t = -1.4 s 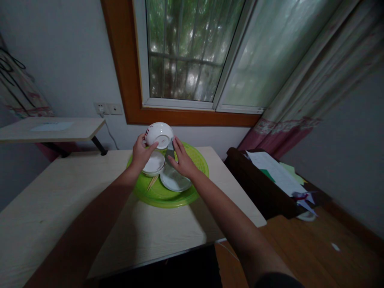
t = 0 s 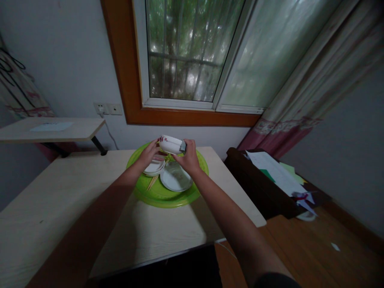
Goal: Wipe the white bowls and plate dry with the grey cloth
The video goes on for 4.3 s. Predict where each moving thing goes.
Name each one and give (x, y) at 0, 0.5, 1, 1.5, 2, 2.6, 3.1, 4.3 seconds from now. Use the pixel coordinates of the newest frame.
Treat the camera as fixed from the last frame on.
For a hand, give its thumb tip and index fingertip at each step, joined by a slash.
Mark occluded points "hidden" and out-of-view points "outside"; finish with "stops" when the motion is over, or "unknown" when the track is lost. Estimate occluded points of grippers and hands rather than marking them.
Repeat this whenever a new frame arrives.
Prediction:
white bowl with red pattern: (171, 146) (165, 147) (160, 144) (166, 150) stops
grey cloth: (183, 146) (171, 153) (173, 154) (173, 145) (168, 150) (166, 149) (163, 154) (160, 153)
left hand: (161, 148)/(161, 139) (158, 141)/(164, 143) (151, 141)/(154, 138) (159, 142)/(163, 143) stops
right hand: (174, 154)/(181, 140) (172, 157)/(166, 148) (180, 153)/(170, 147) (179, 138)/(179, 134) (168, 159)/(173, 157) (160, 175)/(160, 153) (163, 169)/(165, 163) (153, 173)/(153, 157)

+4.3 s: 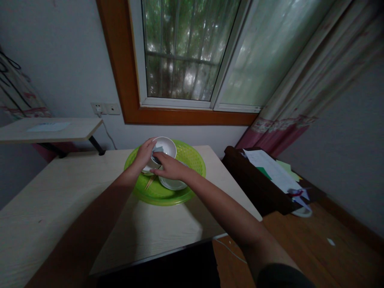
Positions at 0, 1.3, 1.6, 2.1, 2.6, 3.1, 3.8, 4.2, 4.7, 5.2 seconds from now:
grey cloth: (158, 152) (164, 149) (163, 146) (159, 148) (164, 149) (157, 154) (157, 156) (157, 151) (159, 157) (184, 151)
right hand: (151, 172)/(151, 156) (153, 169)/(156, 152) (156, 165)/(164, 156) (156, 165)/(153, 155) (159, 166)/(165, 158) (151, 179)/(151, 158) (152, 171)/(161, 164) (148, 172)/(150, 154) (164, 164)/(164, 163) (189, 147)/(188, 150)

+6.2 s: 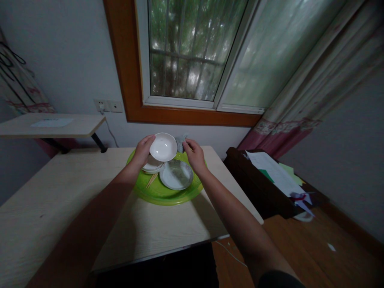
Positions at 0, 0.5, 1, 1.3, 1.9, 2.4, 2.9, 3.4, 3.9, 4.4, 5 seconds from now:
grey cloth: (181, 143) (161, 151) (162, 146) (166, 151) (158, 158) (175, 150) (158, 152) (159, 150) (170, 146) (155, 156) (172, 146)
right hand: (184, 143)/(181, 142) (163, 157)/(164, 157) (155, 165)/(154, 154) (160, 169)/(165, 154) (156, 171)/(154, 159) (174, 162)/(168, 158) (155, 163)/(152, 150) (165, 159)/(159, 156) (173, 159)/(168, 156) (154, 168)/(149, 155) (173, 158)/(167, 150)

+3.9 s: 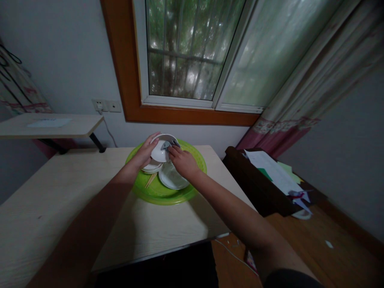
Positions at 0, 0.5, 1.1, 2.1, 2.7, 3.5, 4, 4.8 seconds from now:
grey cloth: (169, 146) (154, 156) (171, 146) (159, 151) (171, 149) (157, 155) (168, 148) (169, 150)
left hand: (159, 139)/(160, 133) (156, 138)/(157, 131) (158, 139)/(158, 133) (155, 137)/(158, 136) (163, 142)/(162, 137) (157, 139)/(160, 133) (159, 138)/(160, 134) (163, 142)/(167, 139)
right hand: (172, 158)/(167, 155) (153, 168)/(148, 155) (172, 157)/(166, 150) (163, 161)/(159, 156) (173, 159)/(170, 156) (162, 168)/(156, 158) (170, 159)/(168, 156) (168, 160)/(166, 159)

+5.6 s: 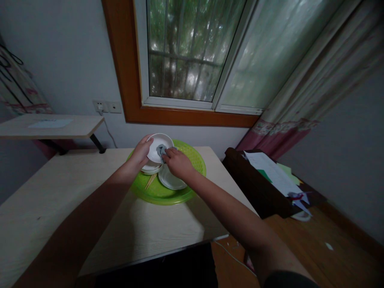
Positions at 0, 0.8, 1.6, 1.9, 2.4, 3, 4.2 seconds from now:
grey cloth: (161, 150) hidden (178, 142) (177, 139) (177, 140) (178, 142) hidden
left hand: (155, 139)/(157, 135) (156, 141)/(158, 137) (155, 149)/(161, 142) (153, 150)/(160, 138) (157, 150)/(161, 143) (154, 150)/(160, 139) (157, 150)/(160, 146)
right hand: (166, 161)/(162, 158) (165, 158)/(165, 153) (176, 150)/(173, 144) (179, 152)/(174, 140) (177, 151)/(173, 145) stops

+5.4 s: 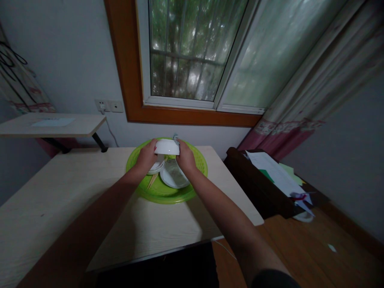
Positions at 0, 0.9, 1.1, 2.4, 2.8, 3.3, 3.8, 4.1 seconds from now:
grey cloth: (176, 139) (166, 141) (167, 141) (180, 138) (181, 139) (172, 138) (167, 140) (176, 138)
left hand: (154, 152)/(160, 144) (151, 149)/(157, 138) (151, 149)/(157, 138) (162, 153)/(162, 139) (163, 149)/(165, 139) (163, 149)/(159, 136) (160, 147)/(156, 135) (159, 145)/(154, 134)
right hand: (179, 152)/(175, 140) (162, 158)/(165, 140) (163, 158)/(164, 140) (179, 144)/(181, 140) (176, 147)/(181, 138) (170, 149)/(166, 142) (168, 152)/(161, 146) (176, 147)/(171, 141)

